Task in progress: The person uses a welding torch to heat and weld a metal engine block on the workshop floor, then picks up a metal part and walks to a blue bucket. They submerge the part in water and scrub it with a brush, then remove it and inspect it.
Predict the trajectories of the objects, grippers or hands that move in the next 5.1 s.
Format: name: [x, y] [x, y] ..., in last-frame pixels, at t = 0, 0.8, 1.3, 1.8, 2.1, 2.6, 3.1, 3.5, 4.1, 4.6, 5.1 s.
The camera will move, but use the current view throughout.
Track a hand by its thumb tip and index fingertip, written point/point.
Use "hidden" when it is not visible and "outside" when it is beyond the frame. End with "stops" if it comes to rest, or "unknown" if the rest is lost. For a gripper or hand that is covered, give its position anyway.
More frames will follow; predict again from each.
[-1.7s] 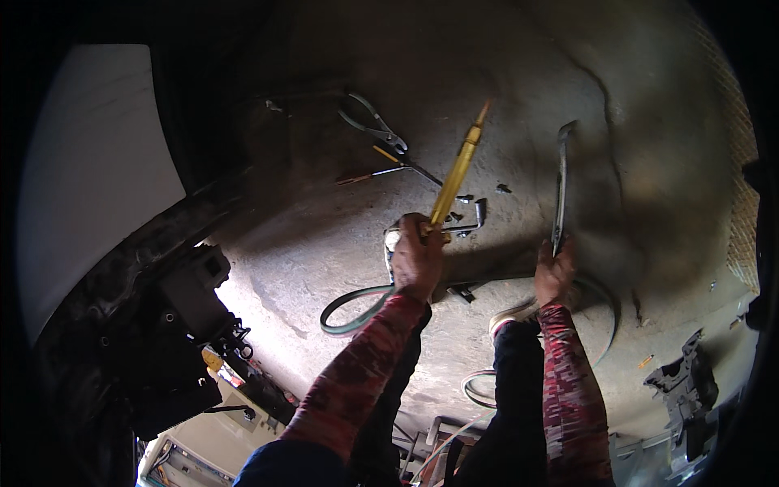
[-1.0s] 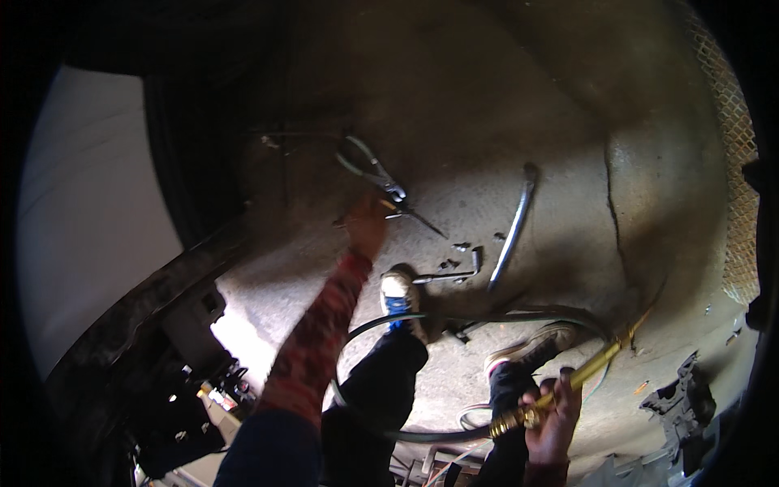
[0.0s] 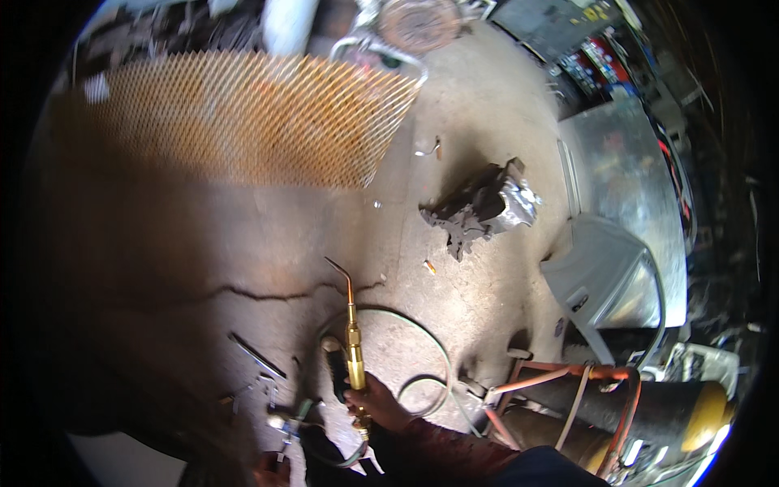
brass welding torch with hose: [354, 353] hidden outside hidden hidden hidden hidden [613, 450] [625, 455] [618, 464] hidden
green-handled pliers: [282, 453] hidden outside outside outside outside outside outside [307, 426] [482, 241] [508, 163]

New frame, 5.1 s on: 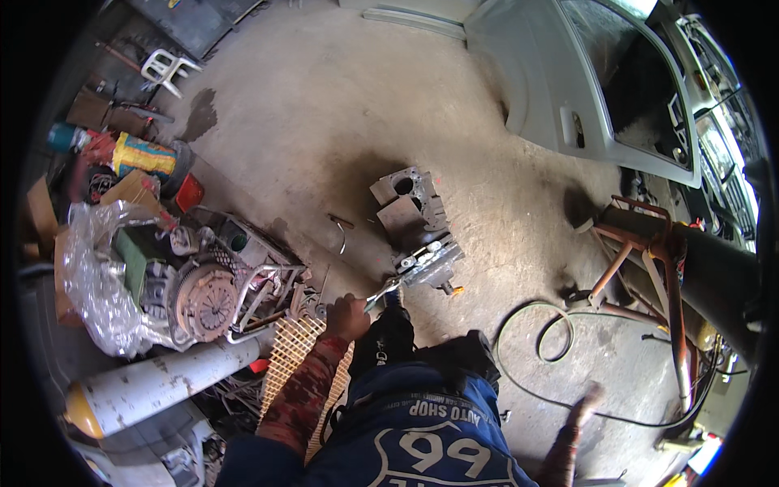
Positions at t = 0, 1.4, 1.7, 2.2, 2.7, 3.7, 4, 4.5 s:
green-handled pliers: [377, 295] [401, 253] [395, 253] [390, 252] [395, 252] [401, 258] stops
metal vise handle rod: hidden hidden hidden [441, 296] [443, 285] [448, 282] [450, 285] [458, 293]
left hand: [363, 311]/[363, 309] [378, 265]/[380, 259] [371, 265]/[373, 262] [369, 268]/[370, 263] [371, 265]/[374, 260] [381, 273]/[381, 263] stops
right hand: [585, 391]/[600, 383] [430, 329]/[421, 332] [436, 299]/[425, 300] [436, 293]/[429, 288] [432, 292]/[430, 282] [448, 295]/[443, 293] [452, 288]/[453, 288] [456, 307]/[455, 309]

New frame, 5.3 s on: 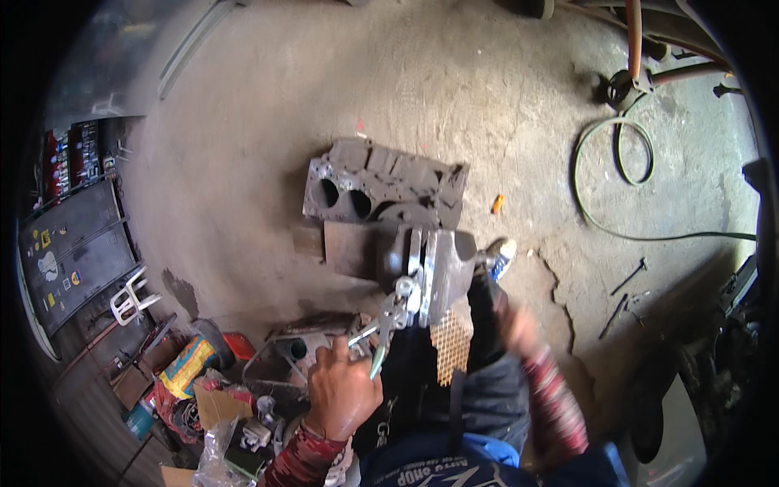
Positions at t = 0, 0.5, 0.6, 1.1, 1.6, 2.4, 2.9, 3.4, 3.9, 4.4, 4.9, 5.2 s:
green-handled pliers: [382, 329] [366, 355] [348, 366] [413, 446] outside hidden hidden hidden hidden [754, 170] hidden hidden
small metal latch part: [407, 296] [399, 324] [382, 330] [529, 372] [603, 463] hidden hidden hidden hidden [743, 147] [730, 129] hidden
metal vise handle rod: [493, 286] [483, 220] [483, 220] hidden hidden hidden hidden hidden hidden hidden hidden hidden
left hand: [370, 375]/[366, 368] [356, 403]/[352, 394] [340, 417]/[335, 409] [366, 458]/[380, 465] outside outside unknown
right hand: [490, 299]/[492, 296] [504, 293]/[501, 292] [521, 306]/[518, 303] [576, 392]/[573, 384] [510, 428]/[506, 422] [543, 441]/[541, 435] [551, 430]/[547, 424] [642, 407]/[638, 402] [683, 359]/[677, 357] unknown

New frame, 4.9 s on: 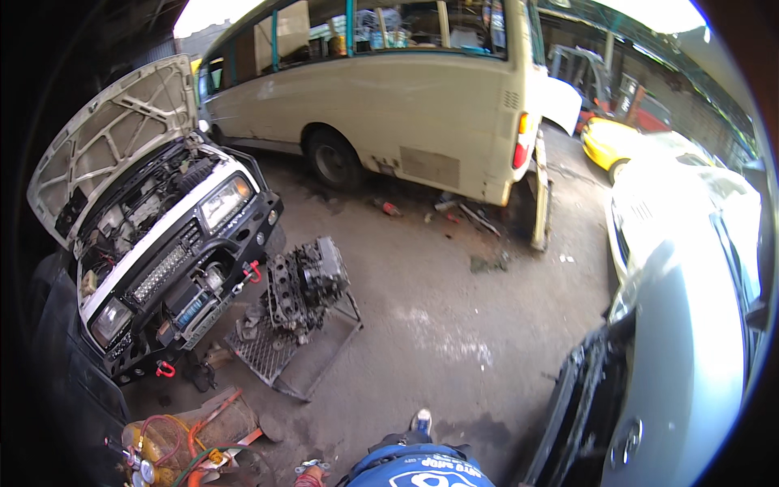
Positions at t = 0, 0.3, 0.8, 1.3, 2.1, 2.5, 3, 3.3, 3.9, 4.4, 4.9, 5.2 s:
green-handled pliers: [331, 438] [351, 392] [392, 338] [396, 320] [351, 182] [317, 181] [345, 170] [361, 165] [468, 180] [527, 187] [568, 184] [576, 187]
small metal latch part: [313, 465] [354, 383] [390, 331] [392, 314] [346, 177] [314, 177] [326, 163] [367, 164] [479, 179] [538, 187] [575, 182] [579, 184]
left hand: [325, 470]/[324, 466] [362, 397]/[364, 401] [409, 345]/[403, 350] [413, 323]/[404, 325] [356, 182]/[360, 186] [324, 182]/[327, 184] [324, 169]/[327, 171] [362, 168]/[363, 171] [463, 180]/[459, 185] [523, 188]/[520, 192] [567, 186]/[567, 191] [576, 189]/[577, 193]
right hand: [513, 480]/[511, 485] [531, 429]/[528, 438] [546, 311]/[545, 318] [496, 241]/[496, 247] [442, 198]/[443, 204] [363, 162]/[364, 165] [409, 187]/[412, 193] [390, 238]/[387, 246] [444, 247]/[440, 256] [522, 251]/[518, 260] [579, 279]/[572, 287] [609, 248]/[606, 254]

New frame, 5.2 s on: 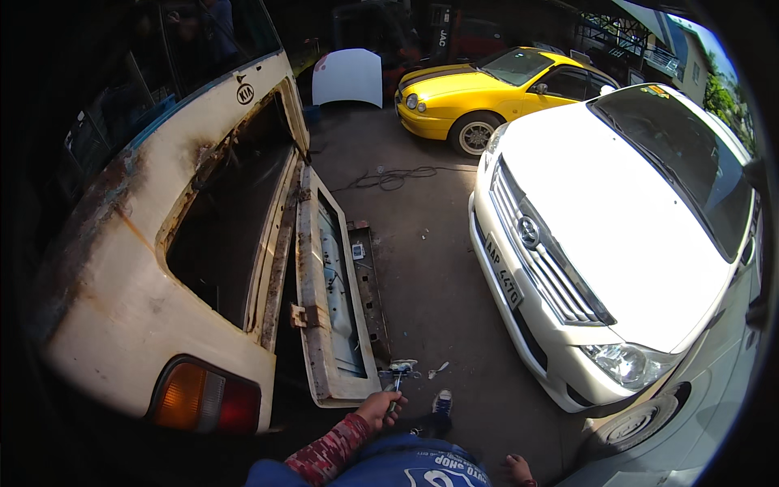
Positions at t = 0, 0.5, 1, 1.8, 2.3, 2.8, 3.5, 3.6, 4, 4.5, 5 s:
green-handled pliers: [396, 386] [403, 283] hidden hidden hidden [325, 148] [298, 136] [295, 134] [284, 129] [276, 125] [275, 112]
small metal latch part: [402, 368] [404, 268] [377, 233] [354, 202] [352, 177] [324, 147] [314, 134] [307, 133] [283, 130] [275, 126] [265, 123]
left hand: [398, 394]/[404, 403] [405, 290]/[413, 294] [374, 273]/[380, 280] [364, 203]/[361, 211] [361, 174]/[361, 180] [330, 147]/[329, 151] [317, 132]/[317, 136] [313, 131]/[314, 135] [287, 127]/[287, 130] [279, 123]/[278, 126] [268, 121]/[267, 124]
right hand: [508, 454]/[505, 455] [531, 384]/[534, 392] [457, 179]/[454, 180] [456, 178]/[457, 185] [395, 114]/[395, 117] [400, 125]/[401, 130] [332, 98]/[333, 101] [325, 98]/[325, 100] [330, 99]/[332, 101] [324, 98]/[325, 100] [312, 94]/[313, 96]

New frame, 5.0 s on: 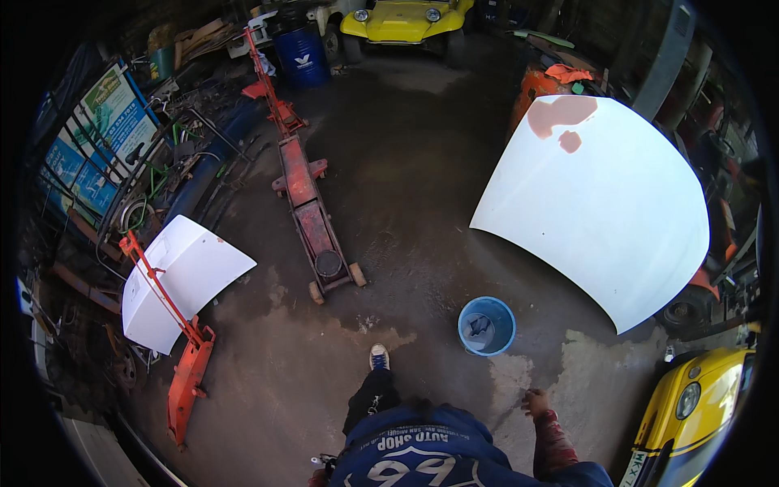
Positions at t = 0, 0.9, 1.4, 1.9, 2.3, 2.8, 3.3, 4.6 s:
green-handled pliers: [365, 460] [356, 265] [383, 270] [448, 296] [481, 323] [483, 324] [478, 328] [468, 320]
small metal latch part: [326, 460] [372, 251] [403, 263] [472, 300] [488, 331] [485, 330] [479, 336] hidden
left hand: [336, 465]/[335, 466] [355, 276]/[354, 283] [380, 278]/[375, 286] [437, 299]/[432, 300] [474, 322]/[474, 316] [477, 320]/[477, 317] [470, 324]/[473, 320] [462, 309]/[458, 307]
right hand: [526, 393]/[525, 391] [468, 378]/[463, 382] [354, 406]/[346, 410] [426, 355]/[426, 357] [427, 346]/[427, 351] [421, 344]/[423, 346] [420, 345]/[423, 347] [454, 347]/[456, 342]

